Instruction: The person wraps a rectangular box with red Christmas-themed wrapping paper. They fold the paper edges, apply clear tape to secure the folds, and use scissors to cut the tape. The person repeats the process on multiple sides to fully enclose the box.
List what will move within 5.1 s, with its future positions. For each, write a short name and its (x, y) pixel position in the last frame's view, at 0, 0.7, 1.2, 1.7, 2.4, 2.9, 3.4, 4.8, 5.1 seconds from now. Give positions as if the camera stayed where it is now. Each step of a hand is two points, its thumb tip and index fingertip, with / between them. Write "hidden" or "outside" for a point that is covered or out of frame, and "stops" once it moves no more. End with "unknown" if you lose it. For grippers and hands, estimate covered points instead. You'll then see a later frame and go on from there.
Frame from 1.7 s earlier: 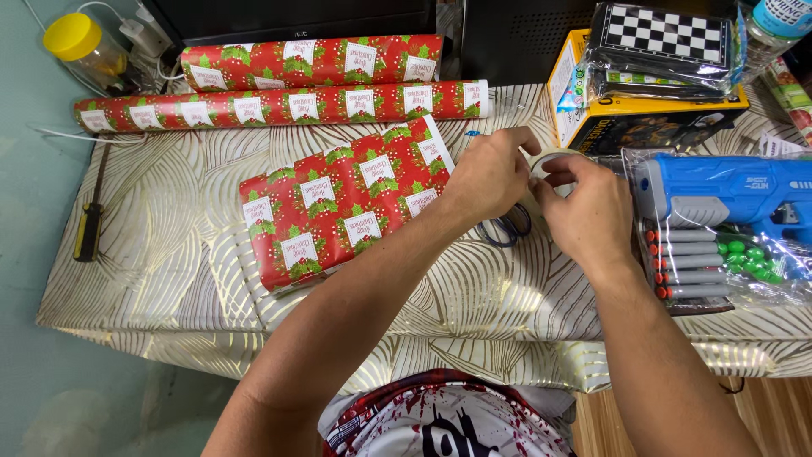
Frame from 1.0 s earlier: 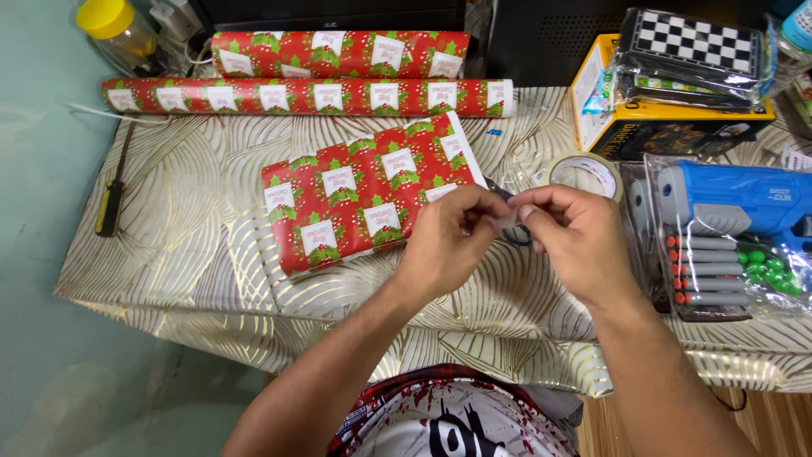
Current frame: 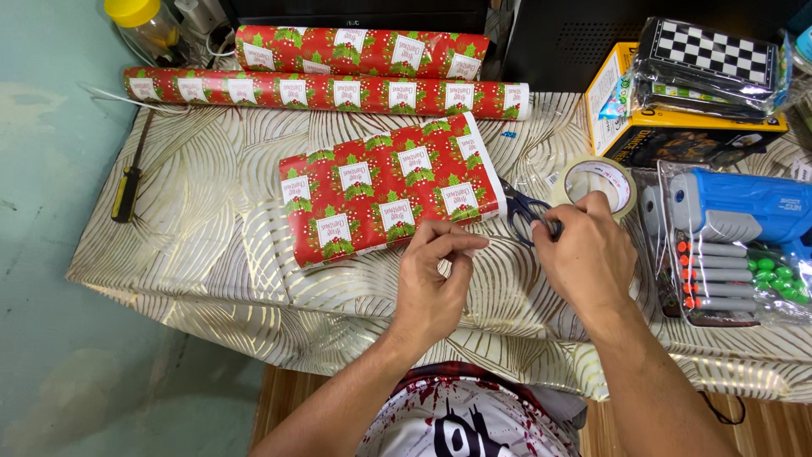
blue-handled scissors: (520, 207) (591, 239) (569, 272) (518, 192) (502, 193) (615, 313) (556, 295) (550, 298) (545, 297)
piece of clear tape: (477, 245) (465, 242) (450, 237) (477, 255) (484, 255) (459, 241) (472, 252) (478, 258) (480, 261)
left hand: (463, 255)/(484, 241) (454, 252)/(468, 236) (435, 251)/(457, 221) (464, 271)/(480, 238) (464, 267)/(486, 247) (461, 257)/(465, 228) (474, 269)/(480, 238) (481, 275)/(488, 242) (486, 281)/(494, 248)
right hand: (533, 228)/(549, 216) (608, 279)/(629, 279) (587, 302)/(584, 299) (501, 244)/(526, 205) (520, 241)/(527, 210) (608, 327)/(598, 317) (591, 321)/(606, 330) (583, 331)/(602, 333) (574, 329)/(596, 333)

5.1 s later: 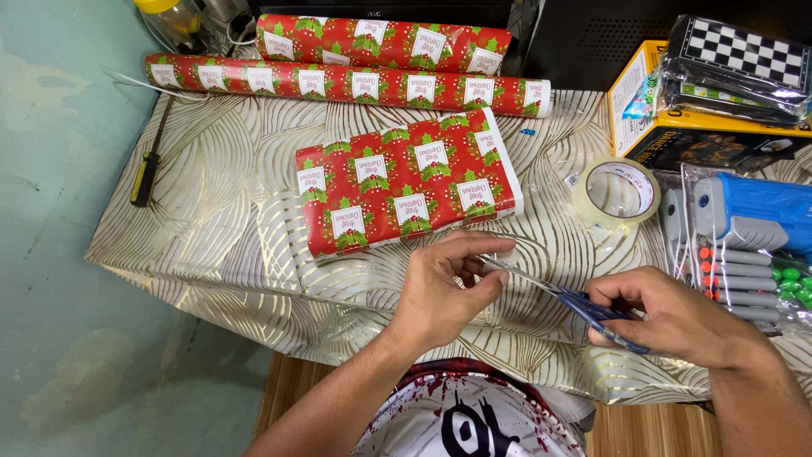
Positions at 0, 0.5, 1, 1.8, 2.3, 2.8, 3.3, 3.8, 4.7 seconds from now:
blue-handled scissors: (565, 297) (567, 298) (593, 298) (560, 239) stops
piece of clear tape: (497, 259) (498, 260) (490, 234) (478, 253) (476, 248) (472, 229) (464, 233) (454, 227) (455, 225)
piece of clear tape: hidden hidden (487, 265) (461, 291) hidden hidden hidden hidden hidden
left hand: (503, 279)/(512, 246) (504, 282)/(513, 248) (493, 273)/(492, 212) (461, 282)/(459, 230) (450, 265)/(436, 222) (430, 231)/(428, 212) stops
right hand: (590, 332)/(611, 337) (595, 337)/(606, 337) (610, 332)/(611, 327) (495, 262)/(494, 249) (483, 250)/(490, 243) (486, 235)/(491, 223) (476, 241)/(480, 232) (467, 237)/(470, 226) (468, 230)/(469, 217)

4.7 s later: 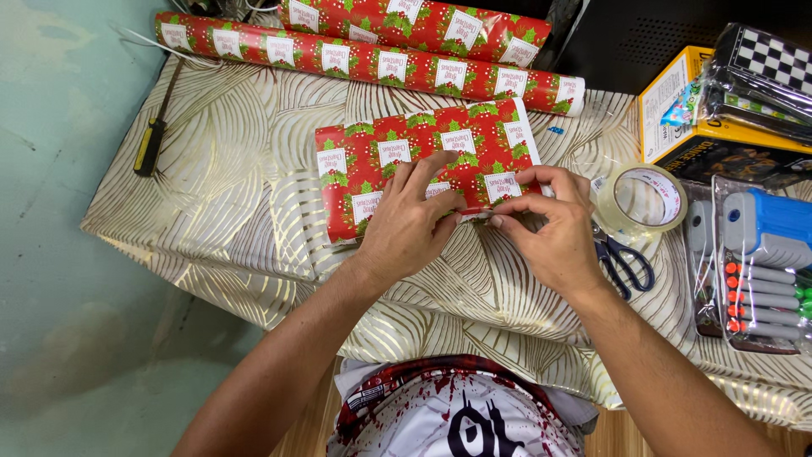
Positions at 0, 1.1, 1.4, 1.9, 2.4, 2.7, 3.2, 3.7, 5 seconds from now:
left hand: (457, 219)/(456, 209) (456, 218)/(455, 207) (456, 217)/(455, 208) (457, 218)/(455, 208) (454, 219)/(452, 208) (474, 224)/(465, 202) (482, 206)/(474, 196) (467, 194)/(469, 182) (445, 301)/(439, 247)
right hand: (495, 225)/(498, 212) (490, 223)/(498, 214) (487, 219)/(500, 215) (489, 216)/(519, 194) (499, 211)/(519, 186) (495, 209)/(510, 183) (505, 197)/(519, 176) (503, 203)/(513, 177) (465, 278)/(466, 270)

